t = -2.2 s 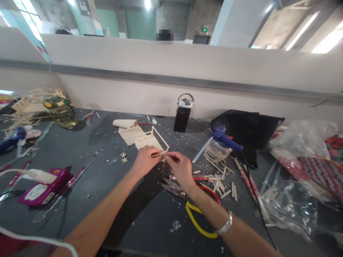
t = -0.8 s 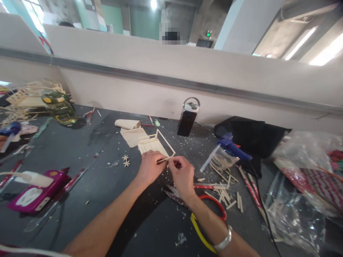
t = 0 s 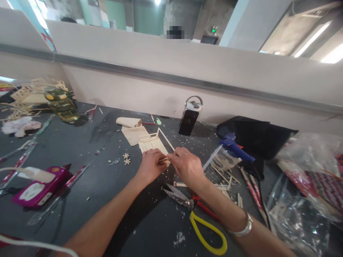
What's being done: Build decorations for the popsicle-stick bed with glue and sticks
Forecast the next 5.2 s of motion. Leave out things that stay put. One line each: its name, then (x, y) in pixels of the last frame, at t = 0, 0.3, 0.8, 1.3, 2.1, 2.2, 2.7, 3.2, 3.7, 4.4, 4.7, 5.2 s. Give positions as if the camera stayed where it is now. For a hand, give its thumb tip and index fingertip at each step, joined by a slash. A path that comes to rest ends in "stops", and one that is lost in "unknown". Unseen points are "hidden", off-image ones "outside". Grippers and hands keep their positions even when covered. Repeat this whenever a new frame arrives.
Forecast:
small wooden stick star: (167, 161) (166, 163) (157, 166) (154, 168) (154, 168) (156, 170) (165, 176) (163, 171) (162, 177) (160, 176) (161, 178) (161, 180)
popsicle-stick bed: (155, 146) (156, 147) (154, 151) stops
left hand: (165, 163)/(167, 164) (164, 163)/(166, 164) (160, 169)/(159, 167) (154, 169)/(154, 166) (153, 170)/(154, 168) (151, 172)/(155, 162) (157, 171)/(162, 176) (161, 175)/(159, 173) (160, 180)/(161, 181) (163, 179)/(161, 179) (164, 181)/(160, 181) (164, 185)/(161, 183)
right hand: (172, 158)/(169, 160) (173, 164)/(168, 163) (174, 180)/(169, 181) (169, 180)/(165, 181) (159, 172)/(156, 176) (162, 172)/(160, 176) (167, 174)/(167, 178) (168, 174)/(165, 175) (168, 179)/(164, 180) (166, 181)/(163, 182) (168, 181)/(163, 186) (169, 183)/(165, 193)

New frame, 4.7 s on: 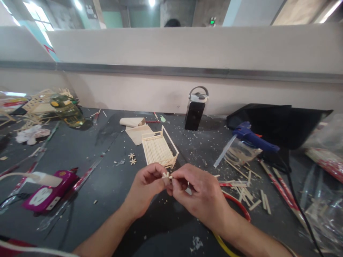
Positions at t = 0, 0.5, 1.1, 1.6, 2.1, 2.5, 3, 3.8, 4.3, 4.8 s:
small wooden stick star: (167, 176) (168, 179) (167, 180) (170, 174) (169, 175) (166, 176) (169, 181) (168, 186) (165, 186) (168, 192)
left hand: (172, 179)/(167, 179) (172, 183)/(168, 182) (169, 183)/(167, 183) (169, 179)/(168, 175) (167, 180)/(171, 179) (169, 180)/(165, 179) (174, 186)/(169, 183) (168, 192)/(168, 192) (164, 192)/(165, 191) (165, 198)/(164, 199)
right hand: (176, 179)/(170, 184) (177, 181)/(174, 193) (175, 181)/(173, 190) (178, 173)/(174, 178) (178, 174)/(173, 179) (182, 176)/(186, 187) (176, 178)/(170, 183) (175, 183)/(173, 191) (174, 184)/(168, 188) (177, 191)/(172, 199)

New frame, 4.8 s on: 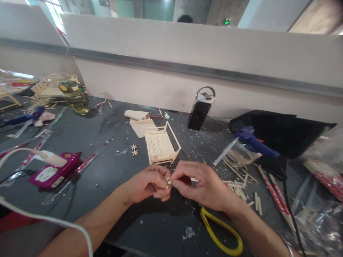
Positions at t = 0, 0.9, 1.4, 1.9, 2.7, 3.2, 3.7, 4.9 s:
small wooden stick star: (168, 182) (166, 163) (170, 164) (174, 173) (161, 166) (158, 160) (167, 160) (169, 161)
left hand: (166, 187)/(165, 188) (166, 168)/(169, 165) (166, 165)/(170, 164) (171, 168)/(170, 175) (161, 166)/(165, 169) (157, 156)/(154, 161) (167, 169)/(169, 155) (168, 166)/(169, 161)
right hand: (177, 182)/(173, 188) (177, 169)/(184, 179) (173, 168)/(174, 174) (178, 170)/(180, 177) (187, 165)/(199, 178) (178, 161)/(172, 153) (176, 159)/(169, 151) (175, 163)/(171, 163)

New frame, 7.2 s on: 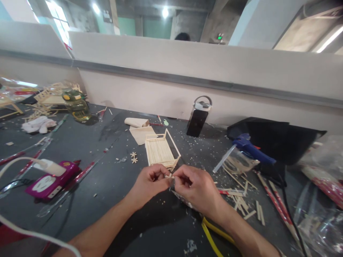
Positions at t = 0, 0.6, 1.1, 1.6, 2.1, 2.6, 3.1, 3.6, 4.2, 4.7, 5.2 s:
small wooden stick star: (170, 177) (172, 181) (169, 171) (172, 174) (173, 180) (169, 175) (172, 169) (171, 173) (172, 176) (171, 173) (169, 171)
left hand: (175, 179)/(169, 181) (174, 182)/(170, 183) (169, 172)/(167, 176) (173, 175)/(173, 176) (175, 183)/(172, 184) (170, 174)/(166, 179) (171, 171)/(171, 173) (173, 176)/(170, 177) (173, 178)/(169, 179) (171, 177)/(170, 177) (170, 173)/(167, 173)
right hand: (180, 181)/(177, 185) (176, 179)/(178, 185) (182, 168)/(185, 180) (177, 175)/(176, 179) (180, 182)/(179, 184) (183, 166)/(184, 171) (174, 173)/(173, 177) (179, 181)/(178, 185) (175, 179)/(177, 185) (176, 175)/(178, 181) (175, 171)/(178, 178)

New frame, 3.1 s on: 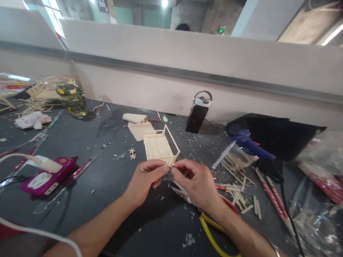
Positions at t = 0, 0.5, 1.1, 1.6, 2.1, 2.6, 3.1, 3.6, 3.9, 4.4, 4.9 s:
small wooden stick star: (170, 165) (170, 169) (170, 172) (170, 169) (168, 167) (169, 168) (171, 170) (163, 161) (169, 164) (167, 171) (168, 166)
left hand: (169, 167)/(169, 169) (172, 173)/(168, 173) (172, 174)/(168, 175) (170, 173)/(169, 173) (168, 170)/(166, 169) (169, 170)/(167, 172) (171, 170)/(168, 173) (161, 160)/(155, 170) (168, 164)/(165, 173) (168, 171)/(164, 179) (170, 168)/(169, 175)
right hand: (173, 170)/(171, 173) (177, 177)/(176, 181) (174, 175)/(176, 181) (175, 171)/(177, 177) (174, 167)/(177, 174) (175, 171)/(175, 176) (178, 176)/(180, 181) (179, 192)/(190, 201) (166, 179)/(168, 155) (178, 177)/(173, 187) (176, 172)/(171, 173)

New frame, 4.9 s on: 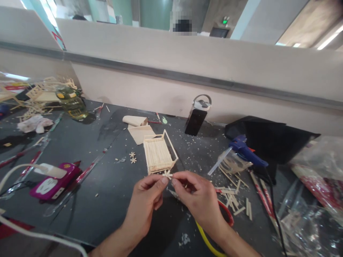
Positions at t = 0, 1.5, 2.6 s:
small wooden stick star: (167, 175) (173, 182) (182, 182)
left hand: (169, 177)/(168, 183) (177, 186)/(173, 190) (180, 178)/(184, 180)
right hand: (174, 180)/(170, 181) (181, 180)/(176, 184) (192, 184)/(191, 193)

